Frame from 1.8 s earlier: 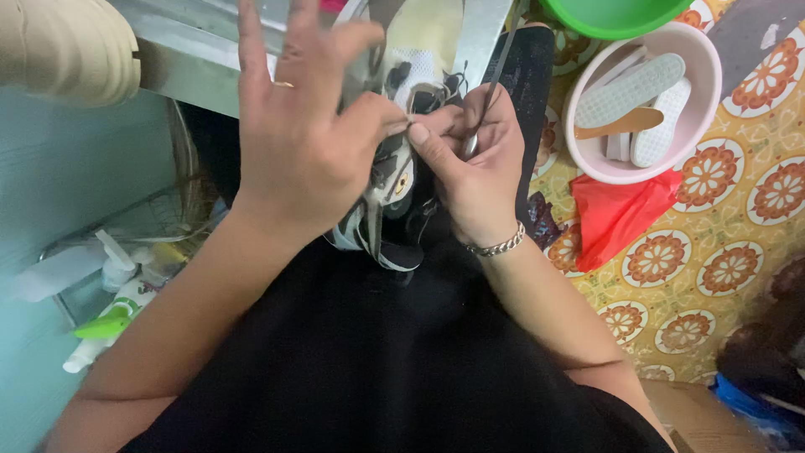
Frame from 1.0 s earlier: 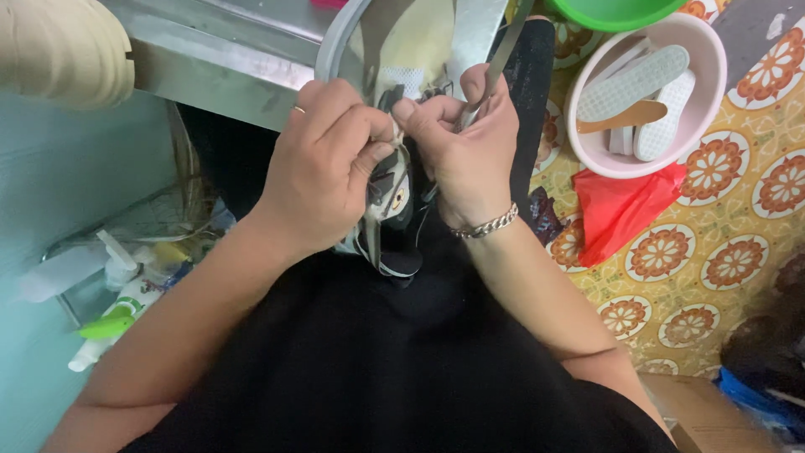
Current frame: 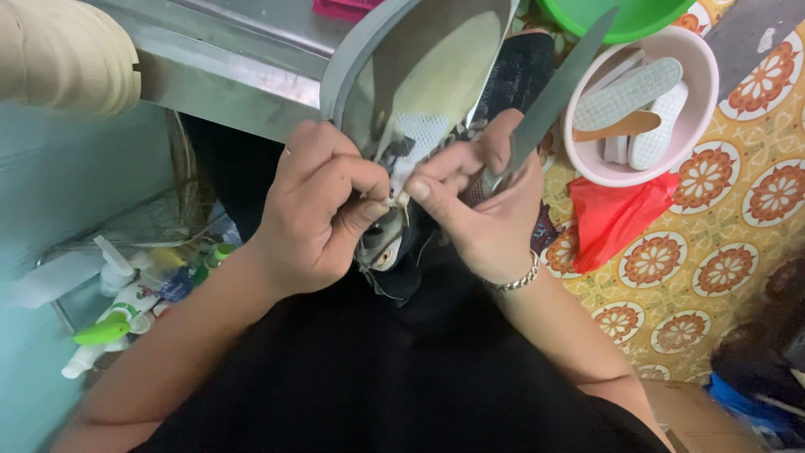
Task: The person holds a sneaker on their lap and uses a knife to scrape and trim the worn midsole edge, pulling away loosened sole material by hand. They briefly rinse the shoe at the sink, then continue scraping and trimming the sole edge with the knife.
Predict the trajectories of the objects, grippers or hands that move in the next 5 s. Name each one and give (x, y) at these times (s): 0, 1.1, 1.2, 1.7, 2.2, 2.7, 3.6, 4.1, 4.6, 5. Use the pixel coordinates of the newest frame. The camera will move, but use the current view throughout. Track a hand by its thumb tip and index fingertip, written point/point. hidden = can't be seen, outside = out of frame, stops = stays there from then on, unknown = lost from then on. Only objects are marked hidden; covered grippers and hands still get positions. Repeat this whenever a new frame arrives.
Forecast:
beige and grey sneaker: (405, 145) (408, 113) (411, 111) (407, 117) (400, 116) (397, 115) (400, 122) (389, 126) (380, 129) (380, 128)
steel knife: (531, 126) (511, 100) (509, 103) (516, 114) (475, 144) (466, 131) (451, 103) (476, 115) (463, 90) (455, 93)
left hand: (393, 198)/(378, 192) (406, 136)/(389, 117) (398, 134)/(389, 126) (391, 121)/(382, 122) (382, 119)/(376, 124) (389, 128)/(373, 133) (391, 141)/(378, 144) (365, 137)/(356, 135) (355, 130)/(345, 136) (361, 164)/(384, 138)
right hand: (415, 180)/(485, 161) (411, 131)/(471, 122) (404, 136)/(465, 126) (463, 151)/(489, 144) (484, 166)/(485, 123) (464, 142)/(493, 128) (452, 115)/(483, 99) (399, 151)/(412, 120) (391, 137)/(431, 91) (386, 141)/(428, 88)

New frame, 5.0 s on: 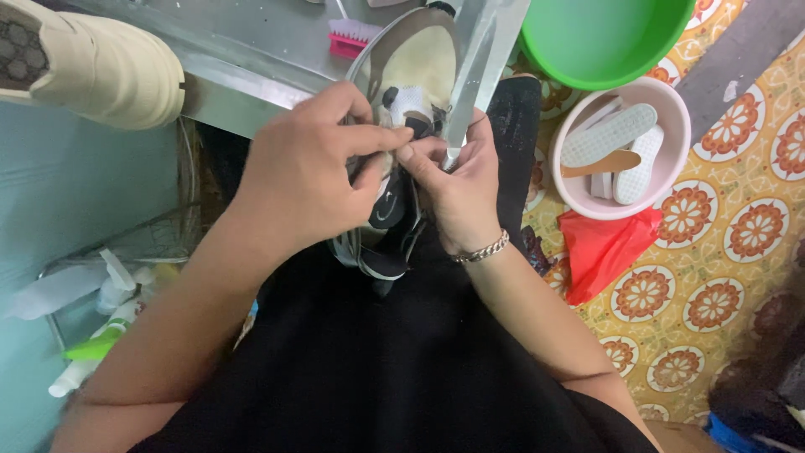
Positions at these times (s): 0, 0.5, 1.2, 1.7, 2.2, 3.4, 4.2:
beige and grey sneaker: (400, 136) (398, 140) (402, 132) (413, 137) (375, 129) (392, 125) (408, 131)
steel knife: (463, 111) (462, 113) (464, 146) (467, 149) (543, 147) (497, 150) (456, 156)
left hand: (384, 163)/(405, 141) (373, 158)/(376, 154) (398, 161)/(389, 156) (412, 163)/(403, 162) (339, 167)/(318, 141) (342, 165)/(350, 134) (406, 191)/(402, 157)
right hand: (403, 150)/(439, 107) (400, 154)/(445, 107) (404, 194)/(454, 137) (418, 190)/(454, 137) (492, 168)/(512, 152) (417, 202)/(458, 166) (451, 187)/(455, 178)

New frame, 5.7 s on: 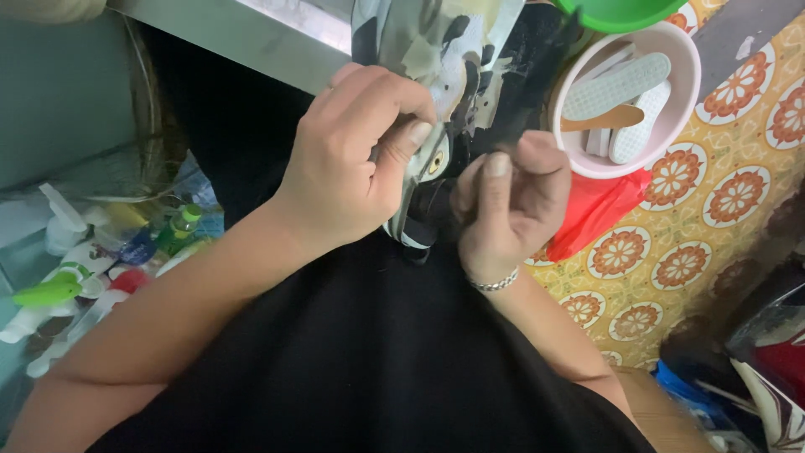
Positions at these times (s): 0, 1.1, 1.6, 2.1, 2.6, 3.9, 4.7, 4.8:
beige and grey sneaker: (434, 78) (455, 89) (458, 90) (454, 88) (438, 53) (439, 82) (423, 85) (416, 80)
steel knife: (522, 113) (521, 126) (516, 125) (509, 131) (530, 145) (569, 149) (515, 160) (511, 158)
left hand: (426, 119)/(419, 126) (448, 190)/(448, 131) (450, 159)/(440, 148) (438, 134)/(423, 132) (407, 58)/(404, 60) (410, 144)/(425, 159) (446, 166)/(426, 149) (444, 163)/(419, 147)
right hand: (497, 158)/(519, 149) (456, 158)/(489, 111) (462, 160)/(486, 112) (442, 168)/(483, 116) (463, 203)/(496, 156) (452, 151)/(515, 158) (502, 166)/(527, 139) (499, 165)/(526, 160)

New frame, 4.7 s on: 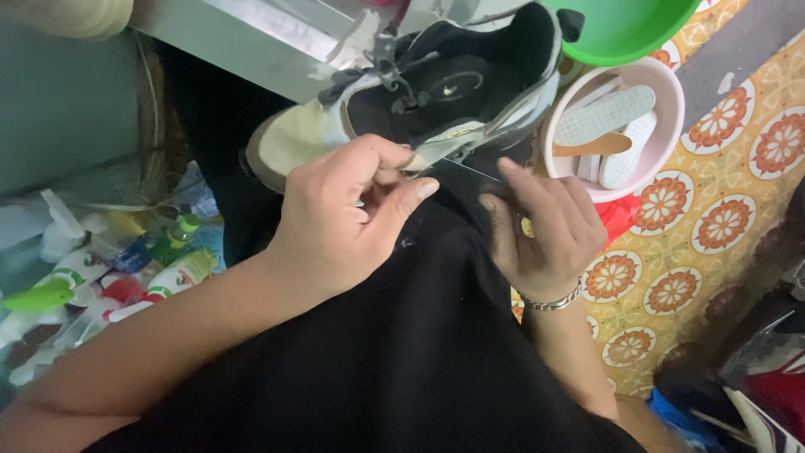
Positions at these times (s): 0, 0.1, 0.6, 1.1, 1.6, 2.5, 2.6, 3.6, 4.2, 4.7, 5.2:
beige and grey sneaker: (409, 107) (403, 103) (399, 103) (396, 102) (399, 105) (416, 100) (418, 100) (419, 101) (418, 102) (429, 98) (436, 98)
steel knife: (497, 180) (493, 178) (457, 177) (450, 171) (445, 172) (455, 173) (454, 173) (455, 174) (459, 175) (469, 172) (471, 173)
left hand: (430, 184)/(411, 168) (428, 182)/(404, 166) (424, 174)/(400, 171) (426, 163)/(386, 172) (425, 164)/(382, 185) (433, 181)/(389, 192) (434, 178)/(391, 188) (430, 186)/(386, 191) (434, 197)/(393, 197) (439, 196)/(393, 193) (439, 204)/(405, 198)
right hand: (485, 185)/(508, 161) (482, 184)/(507, 180) (452, 177)/(480, 180) (442, 178)/(467, 180) (439, 180)/(461, 182) (449, 173)/(469, 177) (443, 170)/(466, 175) (450, 178)/(475, 183) (452, 177)/(477, 184) (466, 175)/(489, 184) (467, 178)/(491, 185)

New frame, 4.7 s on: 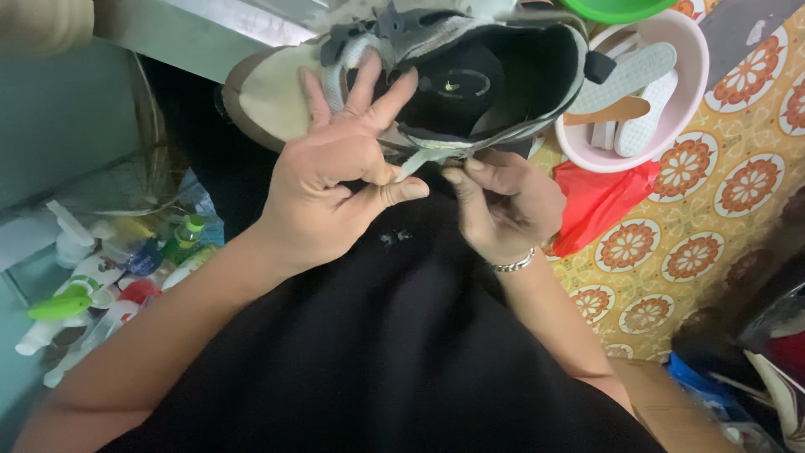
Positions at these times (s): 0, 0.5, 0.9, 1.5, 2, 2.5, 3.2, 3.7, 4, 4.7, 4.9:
beige and grey sneaker: (402, 86) (410, 85) (412, 84) (417, 84) (425, 91) (422, 96) (410, 106) (415, 107) (418, 102) (424, 96) (428, 96)
steel knife: (458, 161) (460, 162) (468, 163) (469, 162) (619, 181) (503, 204) (556, 225) (551, 204) (550, 187) (487, 170) (484, 171)
left hand: (422, 192)/(373, 192) (423, 200)/(386, 197) (424, 204)/(380, 198) (423, 195)/(375, 196) (433, 130)/(404, 122) (432, 134)/(421, 134) (424, 113)/(409, 116) (425, 126)/(424, 126) (446, 158)/(441, 140) (441, 164)/(433, 157) (442, 173)/(437, 165)
right hand: (455, 164)/(480, 172) (455, 168)/(482, 173) (464, 172)/(489, 175) (464, 170)/(488, 173) (530, 192)/(570, 165) (440, 153)/(476, 132) (478, 221)/(484, 218) (525, 217)/(528, 201) (545, 205)/(565, 189) (496, 180)/(517, 185) (473, 173)/(493, 174)

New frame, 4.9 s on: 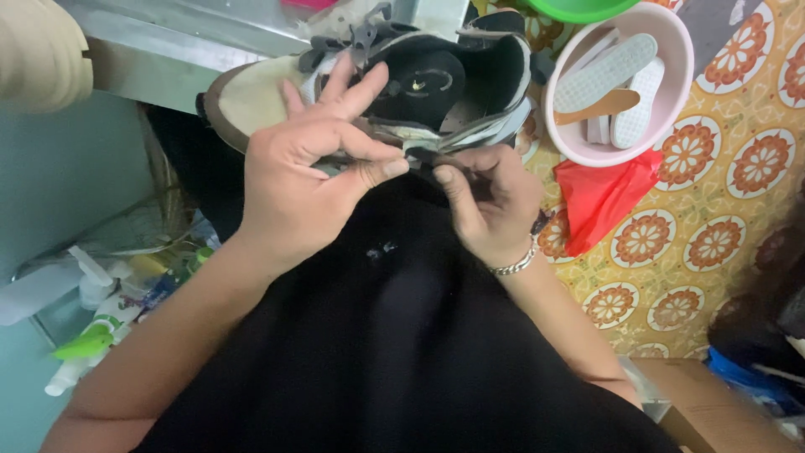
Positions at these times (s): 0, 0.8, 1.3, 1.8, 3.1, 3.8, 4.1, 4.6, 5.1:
beige and grey sneaker: (375, 98) (385, 91) (387, 88) (392, 89) (392, 118) (383, 122) (394, 116) (363, 140) (367, 136)
steel knife: (450, 164) (443, 153) (444, 149) (451, 152) (570, 194) (501, 183) (465, 136) (464, 103) (463, 131)
left hand: (400, 167)/(394, 161) (395, 156)/(386, 156) (400, 151)/(388, 157) (403, 163)/(390, 163) (373, 180)/(352, 194) (428, 162)/(407, 156) (393, 109)/(399, 122) (347, 124)/(338, 73) (362, 98)/(370, 69)
right hand: (440, 167)/(459, 165) (437, 156)/(450, 155) (441, 151)/(457, 153) (446, 154)/(464, 156) (495, 160)/(529, 149) (480, 161)/(488, 124) (415, 148)/(477, 63) (399, 118)/(405, 92) (404, 116)/(415, 94)

